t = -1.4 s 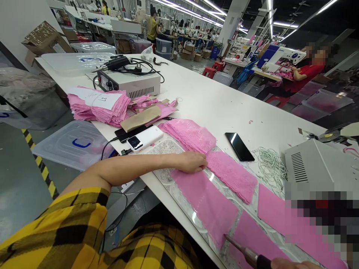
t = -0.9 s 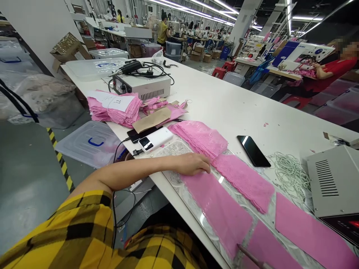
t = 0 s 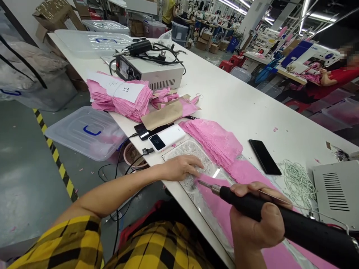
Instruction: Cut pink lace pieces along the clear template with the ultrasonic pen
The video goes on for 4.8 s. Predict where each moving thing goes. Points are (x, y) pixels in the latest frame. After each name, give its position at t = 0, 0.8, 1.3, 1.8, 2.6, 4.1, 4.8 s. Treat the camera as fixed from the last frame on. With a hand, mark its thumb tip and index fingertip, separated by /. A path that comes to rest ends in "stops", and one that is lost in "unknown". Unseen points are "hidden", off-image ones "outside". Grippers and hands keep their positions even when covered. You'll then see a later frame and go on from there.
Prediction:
black ultrasonic pen: (286, 223) (275, 214) (284, 212) (285, 212) (358, 253) outside outside
left hand: (185, 168)/(198, 180) (187, 170)/(197, 182) (189, 171)/(197, 180) (191, 171)/(197, 181) (195, 175)/(208, 181) (256, 257)/(265, 245) (258, 258)/(265, 245)
right hand: (263, 203)/(265, 197) (252, 197)/(253, 196) (261, 192)/(265, 189) (260, 193)/(263, 190) (335, 227)/(333, 222) outside outside

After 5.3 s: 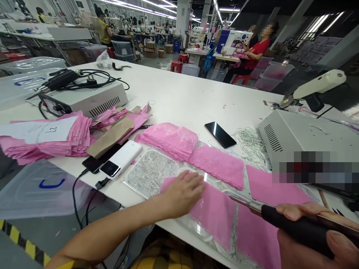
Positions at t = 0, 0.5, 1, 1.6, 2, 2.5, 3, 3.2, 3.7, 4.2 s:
black ultrasonic pen: (311, 233) (300, 225) (273, 194) (250, 182) (248, 181) (241, 183) (238, 182) (232, 182) (241, 181) (286, 202)
left hand: (202, 196)/(207, 185) (191, 191)/(196, 182) (190, 192)/(195, 178) (166, 199)/(174, 189) (165, 199)/(172, 189) (161, 202)/(168, 190) (161, 202)/(168, 191) (160, 202)/(167, 192) (158, 202)/(167, 192) (159, 201)/(170, 192)
right hand: (321, 239)/(329, 227) (285, 212)/(283, 198) (245, 179)/(247, 172) (229, 172)/(232, 165) (230, 171)/(232, 167) (224, 174)/(226, 169) (222, 173)/(223, 167) (215, 173)/(217, 168) (223, 171)/(225, 168) (264, 190)/(262, 183)

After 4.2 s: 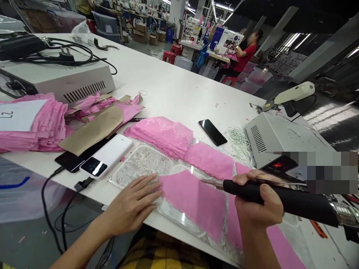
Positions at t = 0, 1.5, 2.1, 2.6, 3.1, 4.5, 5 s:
black ultrasonic pen: (280, 200) (291, 206) (321, 226) (333, 230) outside (353, 248) outside
left hand: (153, 202)/(165, 192) (152, 199)/(166, 191) (151, 199)/(165, 191) (148, 199)/(163, 191) (241, 246)/(246, 236) (247, 262)/(245, 248) outside/(243, 259)
right hand: (261, 188)/(258, 182) (267, 191)/(267, 187) (298, 209)/(298, 204) (303, 209)/(301, 204) (334, 228)/(330, 218) (323, 228)/(319, 220) (338, 242)/(326, 232)

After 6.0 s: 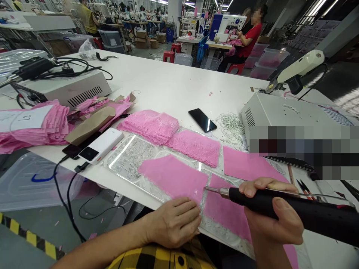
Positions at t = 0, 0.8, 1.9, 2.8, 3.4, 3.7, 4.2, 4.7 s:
black ultrasonic pen: (292, 210) (297, 216) (317, 231) (313, 230) outside (355, 239) (344, 227) outside
left hand: (199, 232)/(202, 221) (199, 231)/(202, 220) (208, 226)/(214, 218) (209, 226)/(214, 218) (211, 217)/(218, 208) (217, 207)/(219, 193) (215, 206)/(218, 191) (211, 202)/(218, 191)
right hand: (275, 201)/(270, 191) (276, 208)/(269, 196) (291, 216)/(285, 204) (291, 218)/(288, 207) (328, 223)/(328, 214) (321, 213)/(321, 208) (307, 203)/(309, 202) outside

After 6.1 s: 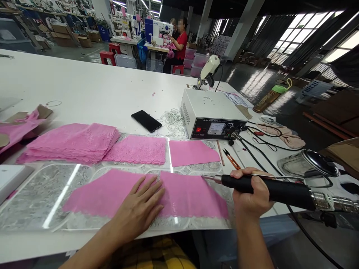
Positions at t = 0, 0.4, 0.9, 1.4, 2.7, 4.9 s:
black ultrasonic pen: (270, 191) (286, 203) (286, 201) (309, 220) (352, 256) hidden
pink lace piece: (192, 196) (192, 196) (192, 196) (192, 196) (192, 196) (133, 193)
left hand: (159, 202)/(167, 189) (160, 203)/(167, 189) (160, 202)/(167, 189) (160, 203)/(167, 189) (160, 203)/(168, 188) (87, 186)/(81, 190)
right hand: (253, 178)/(253, 177) (271, 193)/(272, 189) (266, 188)/(265, 186) (289, 208)/(289, 204) (325, 237)/(323, 230) (162, 248)/(162, 237)

